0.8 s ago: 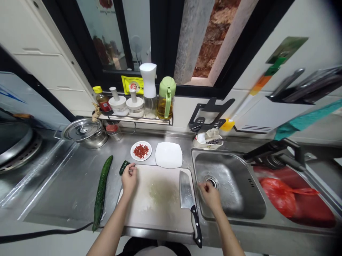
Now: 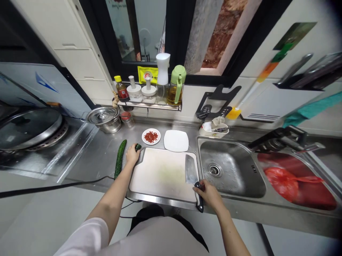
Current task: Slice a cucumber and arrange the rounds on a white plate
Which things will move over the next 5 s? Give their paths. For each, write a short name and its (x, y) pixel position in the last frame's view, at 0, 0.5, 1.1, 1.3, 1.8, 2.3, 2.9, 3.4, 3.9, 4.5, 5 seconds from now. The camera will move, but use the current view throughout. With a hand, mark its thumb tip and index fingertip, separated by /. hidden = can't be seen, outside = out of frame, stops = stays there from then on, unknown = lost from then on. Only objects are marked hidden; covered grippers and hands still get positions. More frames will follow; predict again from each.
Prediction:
black-handled kitchen knife: (194, 181) (193, 179) (192, 178) (190, 178) (181, 176) (170, 175) (168, 174) (167, 175) stops
short cucumber end piece: (137, 147) (151, 160) (158, 170) stops
left hand: (139, 149)/(137, 144) (149, 159)/(148, 155) (161, 172)/(160, 166) (161, 174)/(161, 168) (160, 173)/(161, 168) (160, 173)/(162, 169) stops
right hand: (195, 187)/(200, 186) (195, 187)/(199, 187) (195, 185)/(196, 182) (189, 181)/(191, 179) (183, 179)/(184, 180) (174, 179)/(174, 180) (172, 180)/(172, 180) (171, 181)/(171, 181) (171, 182)/(170, 181) (171, 181)/(169, 181) (169, 179)/(168, 179)

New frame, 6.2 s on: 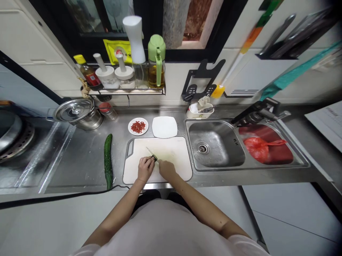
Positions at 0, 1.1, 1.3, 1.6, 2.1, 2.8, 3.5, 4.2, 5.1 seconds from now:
black-handled kitchen knife: (158, 160) (165, 162) (171, 159) (174, 161) (174, 162) (173, 161) (173, 160) (173, 161) (160, 163)
round cucumber slice: hidden (159, 158) (159, 158) (159, 158) (161, 157) (137, 144) stops
left hand: (153, 161)/(154, 158) (151, 160)/(151, 155) (151, 157)/(149, 152) (158, 159)/(158, 157) (158, 157)/(159, 155) (134, 145)/(133, 143) (134, 143)/(135, 141) (140, 152)/(141, 149) (152, 162)/(154, 158)
right hand: (161, 164)/(160, 165) (169, 165)/(168, 165) (174, 164)/(174, 164) (178, 166)/(178, 166) (178, 167)/(177, 167) (177, 166)/(177, 167) (177, 166)/(177, 167) (177, 165)/(177, 166) (164, 166)/(164, 166)

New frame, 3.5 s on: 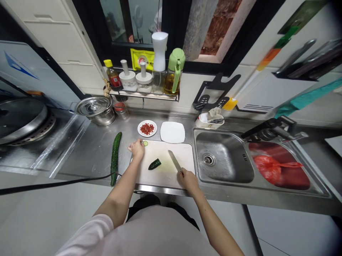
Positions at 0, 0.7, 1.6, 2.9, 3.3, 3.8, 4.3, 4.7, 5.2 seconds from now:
black-handled kitchen knife: (178, 166) (178, 167) (165, 167) (163, 164) stops
left hand: (142, 144)/(143, 142) (147, 153)/(148, 151) (157, 165)/(159, 161) stops
right hand: (182, 172)/(181, 173) (181, 172)/(181, 172) (168, 170)/(168, 171) (166, 169)/(166, 169) stops

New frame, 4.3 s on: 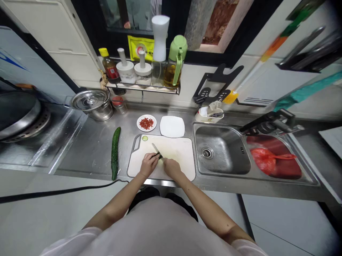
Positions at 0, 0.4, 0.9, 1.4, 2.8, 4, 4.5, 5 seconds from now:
black-handled kitchen knife: (162, 158) (163, 158) (163, 159) (165, 162) (184, 162) stops
round cucumber slice: hidden hidden hidden hidden (164, 153) (148, 139) stops
left hand: (157, 158)/(160, 156) (157, 159)/(160, 156) (157, 159)/(160, 156) (157, 159)/(160, 156) (164, 154)/(162, 151) (145, 138)/(146, 137) stops
right hand: (166, 162)/(165, 162) (166, 163)/(165, 164) (166, 163)/(165, 163) (168, 166)/(167, 167) (185, 166)/(186, 167) stops

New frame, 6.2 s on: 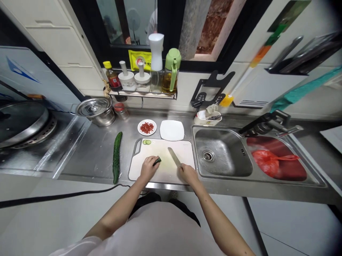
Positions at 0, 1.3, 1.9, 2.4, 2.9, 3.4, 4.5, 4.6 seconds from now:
black-handled kitchen knife: (178, 164) (164, 161) (162, 160) (163, 161) (163, 161) (162, 161) (164, 163) (164, 165)
right hand: (182, 167)/(181, 169) (167, 165)/(167, 167) (167, 165)/(167, 167) (166, 165)/(166, 166) (167, 166)/(166, 166) (166, 165)/(165, 166) (167, 167)/(166, 168) (168, 169)/(167, 170)

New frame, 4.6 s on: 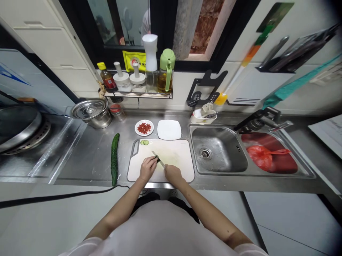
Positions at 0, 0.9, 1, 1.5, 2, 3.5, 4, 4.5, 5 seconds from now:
black-handled kitchen knife: (163, 164) (159, 160) (160, 160) (169, 171) (166, 162) (180, 163) stops
round cucumber slice: hidden (160, 157) (160, 157) (160, 157) (160, 157) (158, 150) (148, 142) stops
left hand: (156, 162)/(158, 158) (155, 161)/(158, 158) (156, 162)/(158, 159) (156, 161)/(158, 159) (156, 161)/(158, 159) (154, 150)/(156, 148) (145, 143)/(146, 140) stops
right hand: (167, 168)/(166, 169) (164, 164)/(162, 164) (165, 165)/(163, 165) (173, 175)/(171, 176) (169, 165)/(169, 166) (182, 168)/(182, 169) (181, 166)/(181, 168) stops

